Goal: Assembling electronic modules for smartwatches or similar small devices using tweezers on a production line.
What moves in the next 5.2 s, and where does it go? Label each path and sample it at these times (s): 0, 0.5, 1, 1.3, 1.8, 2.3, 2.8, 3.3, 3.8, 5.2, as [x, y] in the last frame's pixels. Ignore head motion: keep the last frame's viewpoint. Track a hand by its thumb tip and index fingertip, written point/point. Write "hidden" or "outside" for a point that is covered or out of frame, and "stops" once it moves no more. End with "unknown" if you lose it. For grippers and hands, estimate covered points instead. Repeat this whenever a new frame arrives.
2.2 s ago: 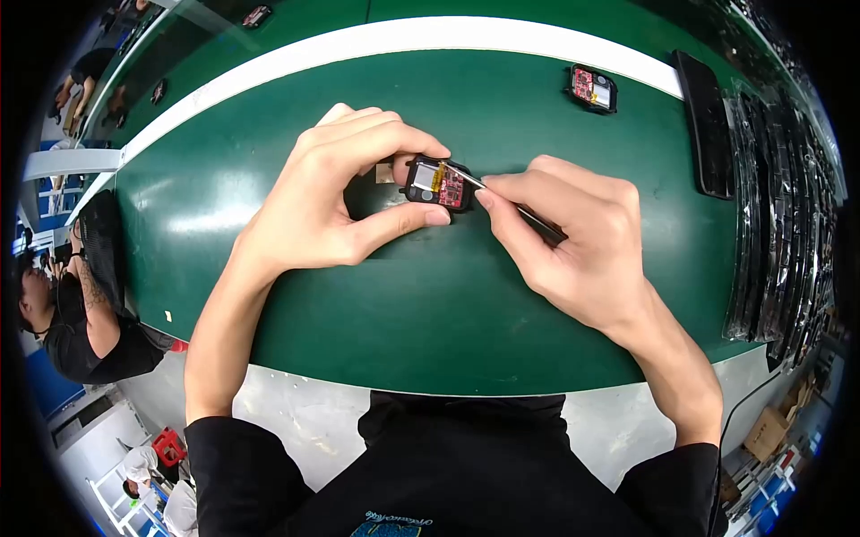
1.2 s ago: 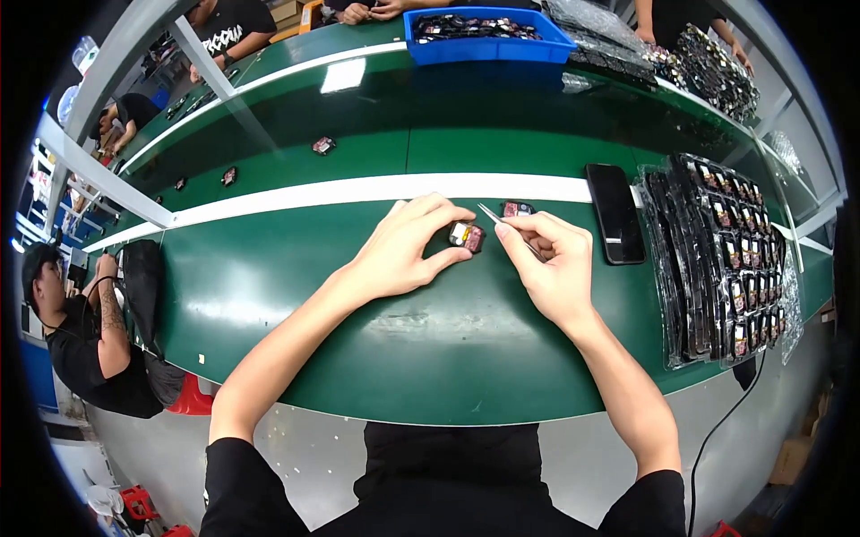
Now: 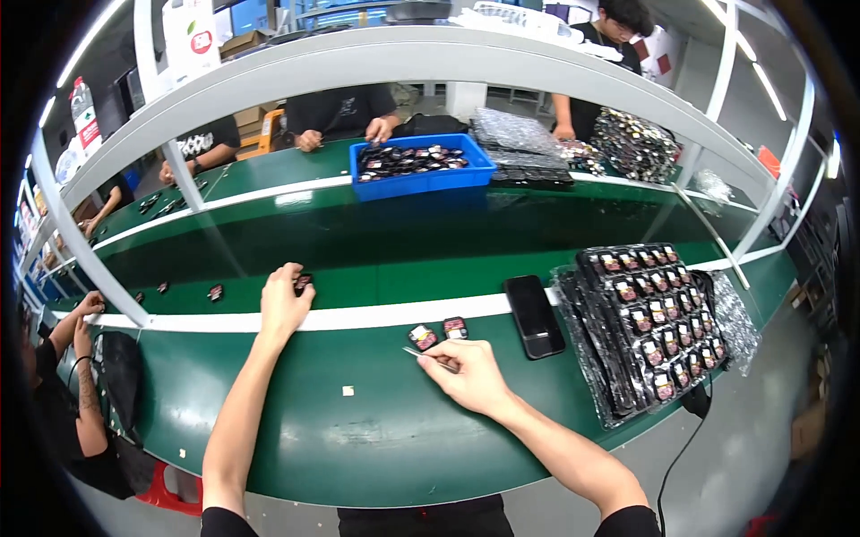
metal tweezers: [430, 358] [428, 362] [425, 383] [422, 389] [417, 392] stops
black watch module with red circuit board: [304, 283] [374, 383] [380, 382] [377, 389] [379, 391] [380, 390] [379, 387] [378, 387] [375, 392] [375, 395]
left hand: [307, 287]/[299, 269] [372, 399]/[378, 356] [377, 407]/[381, 370] [377, 413]/[384, 377] [377, 416]/[385, 379] [377, 416]/[385, 378] [379, 412]/[378, 380] [378, 410]/[377, 380] [369, 416]/[378, 384] [370, 415]/[377, 389]
right hand: [422, 360]/[424, 354] [422, 361]/[423, 357] [418, 384]/[413, 377] [421, 392]/[416, 388] [416, 394]/[414, 392] [414, 393]/[409, 388] [416, 393]/[408, 380] [415, 393]/[408, 383] stops

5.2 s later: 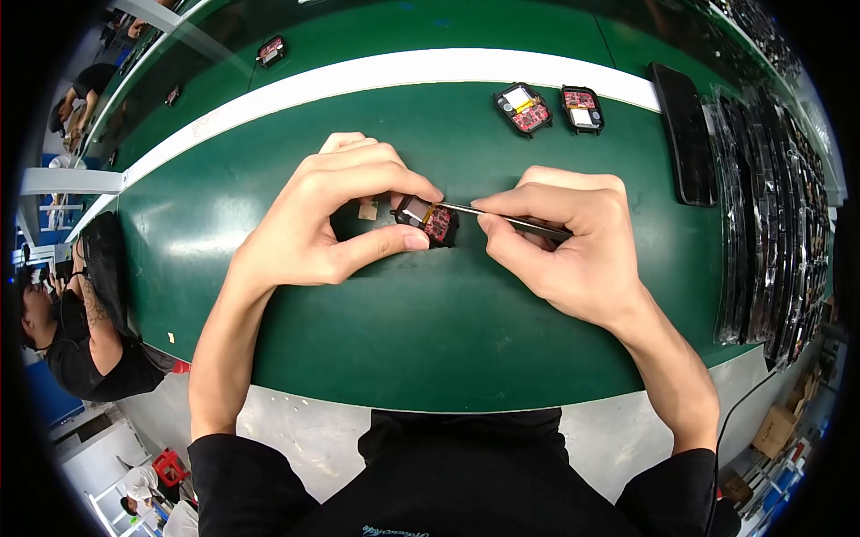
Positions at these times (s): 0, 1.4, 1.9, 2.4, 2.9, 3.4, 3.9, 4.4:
metal tweezers: [503, 219] [554, 162] [521, 184] [509, 183] [522, 189] [511, 214] [498, 216] [490, 215]
black watch module with red circuit board: [425, 219] [434, 209] [501, 131] stops
black watch module with red circuit board: [271, 50] [271, 50] [309, 48] [347, 49] [394, 162] [415, 212] stops
left hand: [411, 251]/[427, 202] [426, 245]/[439, 185] [387, 52]/[375, 4] [367, 71]/[358, 28] [395, 201]/[398, 128] [413, 252]/[427, 188] [414, 255]/[431, 186] [417, 247]/[419, 188]
right hand: [493, 221]/[482, 207] [543, 169]/[535, 149] [512, 190]/[504, 164] [507, 185]/[505, 173] [509, 188]/[504, 172] [508, 215]/[498, 203] [490, 218]/[483, 212] [492, 222]/[486, 201]

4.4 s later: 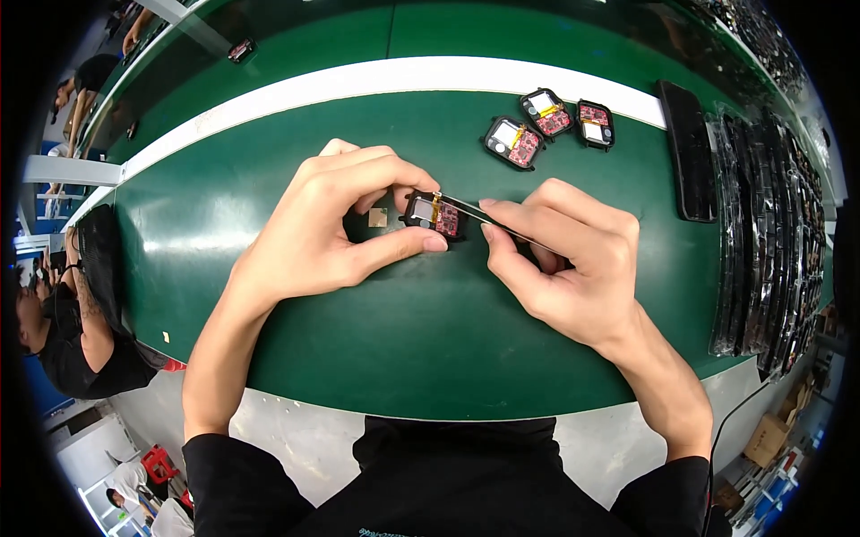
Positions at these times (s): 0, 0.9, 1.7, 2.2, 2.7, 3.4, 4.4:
metal tweezers: [500, 226] [502, 227] [503, 232] [496, 238] [508, 234] [499, 240] [508, 242]
left hand: [425, 254]/[430, 195] [412, 266]/[426, 202] [413, 268]/[430, 208] [414, 264]/[429, 207] [417, 262]/[432, 198] [425, 260]/[435, 200] [439, 255]/[452, 196]
right hand: [501, 232]/[497, 211] [498, 228]/[491, 215] [497, 231]/[489, 222] [488, 240]/[475, 225] [501, 238]/[496, 227] [493, 239]/[481, 223] [500, 242]/[497, 235]

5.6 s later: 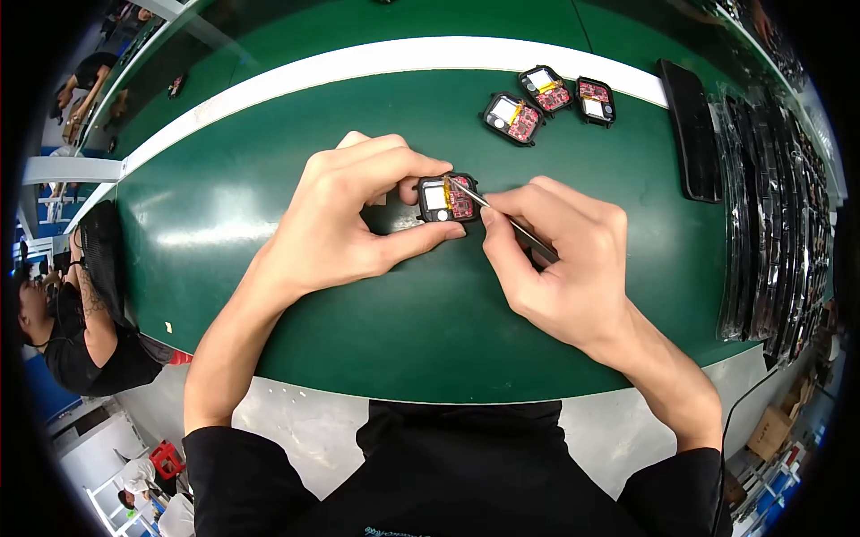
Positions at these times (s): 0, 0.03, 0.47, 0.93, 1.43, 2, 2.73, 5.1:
metal tweezers: [504, 219] [504, 220] [532, 178] [601, 122] [656, 93] [591, 127] [504, 202] [506, 210]
black watch module with red circuit board: [447, 197] [448, 199] [446, 195] [446, 105] [586, 139] stops
black watch module with red circuit board: outside outside outside outside outside [470, 19] [421, 164] [426, 209]
left hand: [441, 234]/[448, 173] [440, 236]/[449, 174] [439, 233]/[448, 171] [444, 138]/[449, 74] [568, 79]/[571, 2] [474, 51]/outside [430, 203]/[432, 141] [418, 248]/[441, 183]
right hand: [497, 220]/[502, 219] [497, 221]/[501, 219] [526, 178]/[527, 171] [592, 127]/[586, 112] [652, 102]/[652, 85] [584, 131]/[579, 121] [496, 209]/[495, 191] [503, 213]/[495, 200]

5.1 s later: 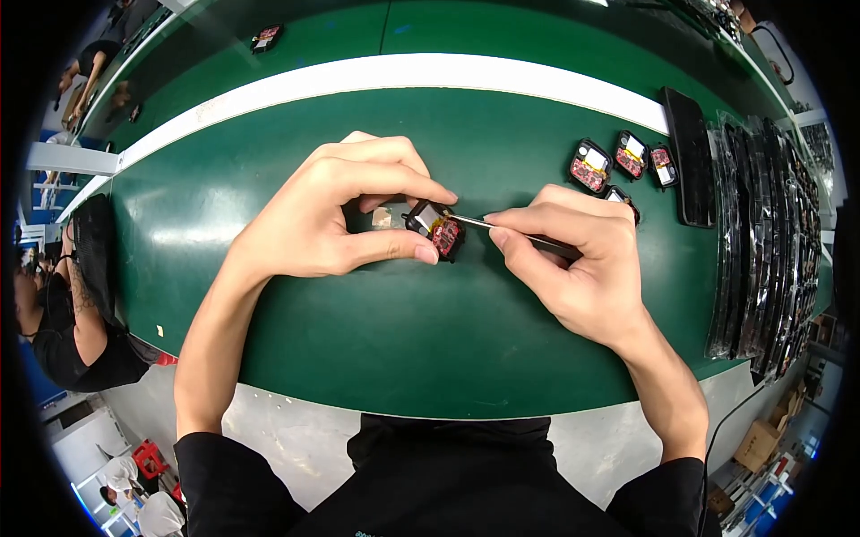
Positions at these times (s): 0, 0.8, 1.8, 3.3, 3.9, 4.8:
metal tweezers: [511, 232] [511, 237] [562, 205] [523, 213] [519, 233] [514, 227]
black watch module with red circuit board: [435, 230] [436, 230] [449, 221] [567, 118] stops
black watch module with red circuit board: [266, 38] [266, 38] [266, 38] [437, 198] [450, 223] [452, 218]
left hand: [421, 265]/[448, 203] [426, 263]/[439, 213] [436, 260]/[456, 199] [428, 234]/[442, 158] [432, 266]/[443, 203] [427, 256]/[443, 200]
right hand: [507, 235]/[500, 223] [505, 237]/[493, 221] [548, 203]/[547, 179] [519, 216]/[510, 198] [516, 234]/[512, 228] [511, 228]/[508, 229]

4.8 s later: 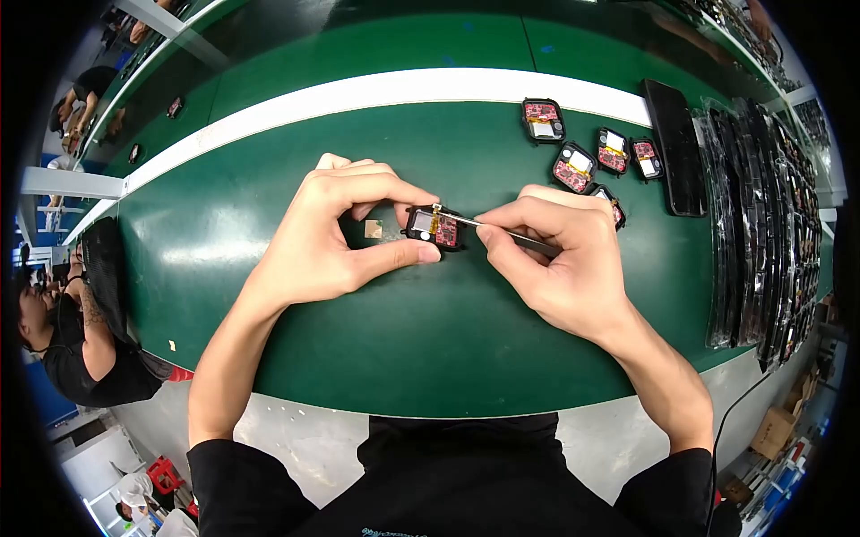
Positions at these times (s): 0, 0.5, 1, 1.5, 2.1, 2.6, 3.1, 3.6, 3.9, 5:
metal tweezers: [497, 231] [496, 232] [495, 229] [498, 232] [500, 232] [491, 232] [497, 233] [496, 237] [493, 239] [517, 226]
black watch module with red circuit board: [433, 227] [436, 228] [436, 226] [439, 225] [426, 230] [429, 231] [418, 236] [416, 240] [418, 241] [434, 207]
left hand: [418, 263]/[429, 210] [415, 267]/[429, 209] [411, 266]/[426, 208] [423, 254]/[423, 207] [414, 263]/[420, 211] [412, 262]/[422, 207] [406, 265]/[421, 208] [409, 267]/[423, 215] [409, 270]/[424, 218] [428, 235]/[454, 159]
right hand: [495, 232]/[492, 233] [492, 233]/[488, 233] [493, 232]/[489, 233] [496, 236]/[491, 218] [499, 238]/[491, 221] [489, 236]/[479, 217] [490, 236]/[481, 222] [494, 239]/[488, 232] [490, 240]/[485, 234] [511, 228]/[505, 206]

